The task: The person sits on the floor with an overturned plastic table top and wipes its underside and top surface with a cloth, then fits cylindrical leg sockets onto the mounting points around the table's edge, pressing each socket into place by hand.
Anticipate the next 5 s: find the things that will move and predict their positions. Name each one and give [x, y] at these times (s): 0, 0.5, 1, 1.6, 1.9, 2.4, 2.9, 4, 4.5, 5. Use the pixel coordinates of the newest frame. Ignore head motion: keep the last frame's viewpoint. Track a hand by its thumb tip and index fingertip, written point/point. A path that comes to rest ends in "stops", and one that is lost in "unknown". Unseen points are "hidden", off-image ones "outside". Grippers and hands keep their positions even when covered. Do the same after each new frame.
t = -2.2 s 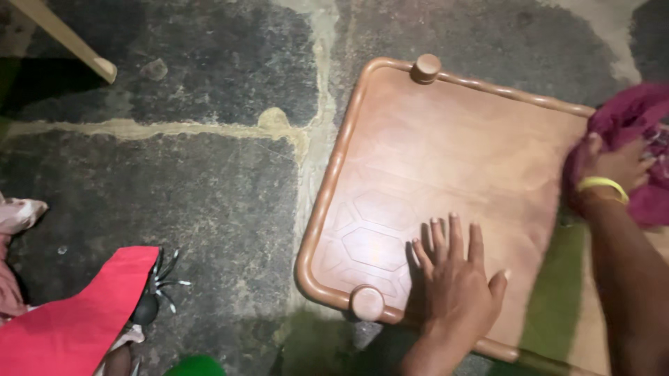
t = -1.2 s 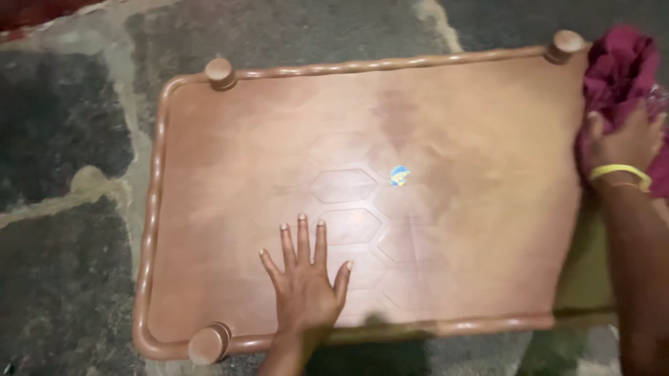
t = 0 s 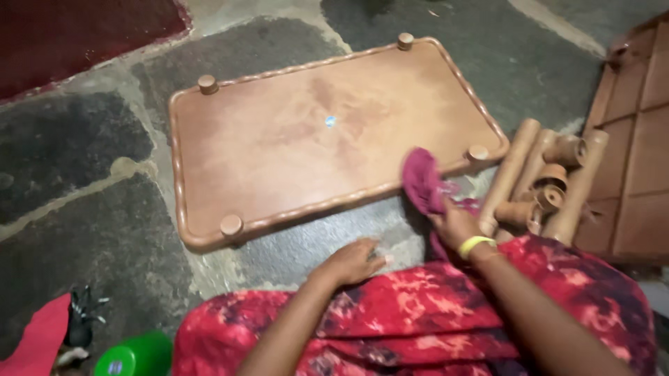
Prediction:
brown plastic table top: [329, 136] [329, 136] [329, 136] [329, 136] [329, 136] [329, 136] [333, 114] [353, 93] [377, 48] [335, 42]
maroon cloth: [437, 204] [403, 241] [403, 238] [396, 252] stops
brown cylindrical leg socket: [516, 215] [516, 215] [516, 215] [516, 215] [507, 195] [501, 196] [431, 198] hidden [438, 227] [438, 227]
left hand: [382, 253]/[371, 234] [411, 315]/[381, 308] [415, 313]/[381, 306] [402, 297]/[390, 292] [371, 248]/[364, 244] [271, 201]/[238, 177] [243, 199]/[229, 183] [285, 184]/[248, 165] [266, 121]/[230, 60] outside
right hand: [433, 216]/[443, 204] [406, 281]/[401, 248] [406, 285]/[404, 269] [428, 244]/[427, 227] [504, 188]/[515, 171] [497, 193]/[520, 175] [435, 203]/[438, 175] [387, 135]/[389, 134] [420, 29]/[406, 27] [235, 212]/[257, 157]

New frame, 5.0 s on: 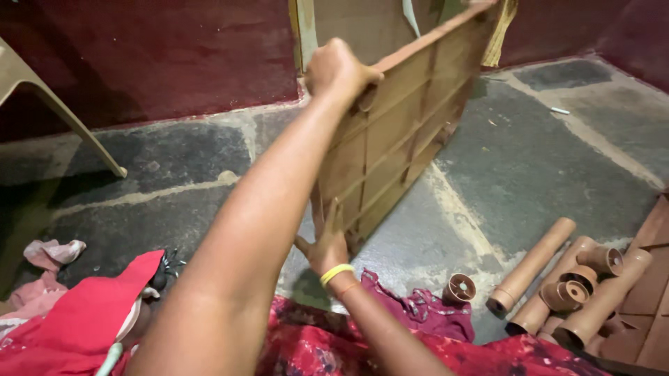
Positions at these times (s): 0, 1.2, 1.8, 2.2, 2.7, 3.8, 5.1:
brown plastic table top: [402, 131] [345, 167] [356, 183] [356, 181] [365, 174] stops
brown cylindrical leg socket: [459, 289] [449, 276] [465, 239] [449, 229] [447, 228] [458, 231] [471, 223]
left hand: [376, 79]/[342, 66] [260, 169]/[257, 177] [269, 223]/[269, 237] [280, 226]/[266, 227] [426, 296]/[408, 247] [421, 307]/[405, 253] [453, 247]/[442, 221]
right hand: [297, 234]/[326, 196] [445, 286]/[449, 259] [464, 244]/[483, 232] [440, 247]/[452, 223] [438, 250]/[450, 224] [441, 250]/[470, 214] [441, 266]/[441, 260]

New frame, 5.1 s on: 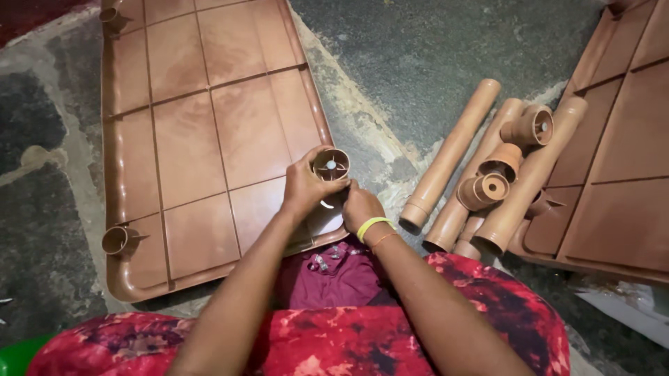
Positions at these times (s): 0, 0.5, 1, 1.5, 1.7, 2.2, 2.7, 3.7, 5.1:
left hand: [349, 180]/[331, 148] [350, 172]/[331, 149] [331, 215]/[301, 150] [329, 223]/[309, 161] [323, 216]/[309, 160] [326, 223]/[307, 163] stops
right hand: [351, 197]/[353, 188] [349, 200]/[350, 193] [335, 197]/[353, 148] [329, 181]/[343, 144] [320, 179]/[348, 148] [324, 185]/[338, 147] [329, 186]/[340, 139] [324, 182]/[343, 143] [325, 185]/[335, 149]

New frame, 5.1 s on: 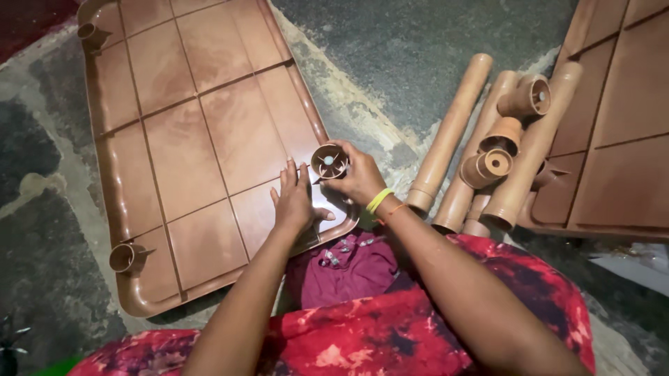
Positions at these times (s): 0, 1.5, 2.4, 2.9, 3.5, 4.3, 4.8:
brown cylindrical leg socket: [487, 168] [487, 168] [265, 211] [100, 247] [118, 247] [107, 262] [118, 255]
left hand: [330, 222]/[300, 163] [328, 222]/[298, 167] [226, 242]/[226, 211] [127, 250]/[69, 231] [142, 252]/[93, 235] [163, 274]/[161, 269] [161, 260]/[157, 269]
right hand: [322, 182]/[327, 144] [391, 159]/[412, 124] [280, 215]/[283, 206] [204, 289]/[200, 261] [199, 290]/[197, 265] [141, 278]/[91, 246] [126, 278]/[117, 243]

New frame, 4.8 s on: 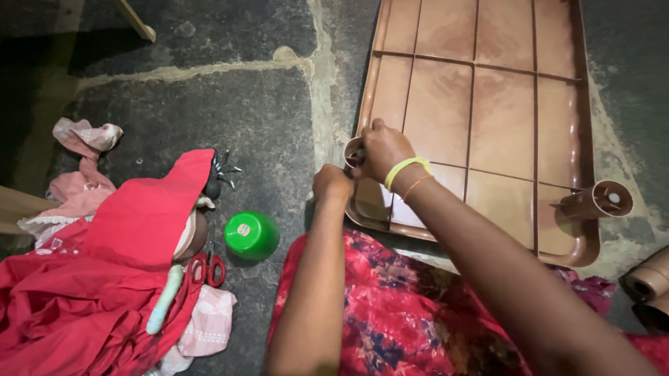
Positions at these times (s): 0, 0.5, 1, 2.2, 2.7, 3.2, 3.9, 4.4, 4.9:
left hand: [356, 176]/[344, 180] [377, 182]/[339, 150] [375, 157]/[351, 137] [384, 163]/[347, 128] [379, 164]/[358, 131] [378, 160]/[364, 136] [369, 156]/[359, 135] [368, 158]/[350, 137] [379, 158]/[349, 131]
right hand: [356, 178]/[365, 144] [385, 208]/[416, 159] [382, 209]/[413, 161] [382, 208]/[413, 160] [383, 207]/[414, 161] [383, 206]/[415, 160] [379, 203]/[410, 156] [378, 207]/[409, 158] [381, 208]/[412, 160]

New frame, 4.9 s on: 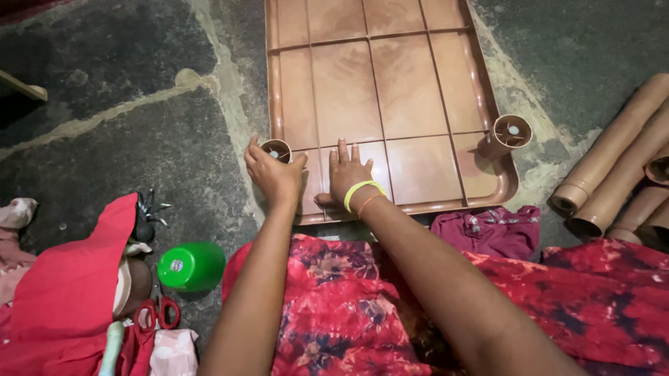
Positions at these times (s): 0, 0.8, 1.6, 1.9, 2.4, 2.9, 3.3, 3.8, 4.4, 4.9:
left hand: [299, 156]/[259, 138] [295, 158]/[265, 143] [294, 155]/[268, 141] [294, 163]/[273, 142] [294, 155]/[269, 141] [295, 156]/[259, 139] [291, 160]/[272, 143] [293, 154]/[265, 142] stops

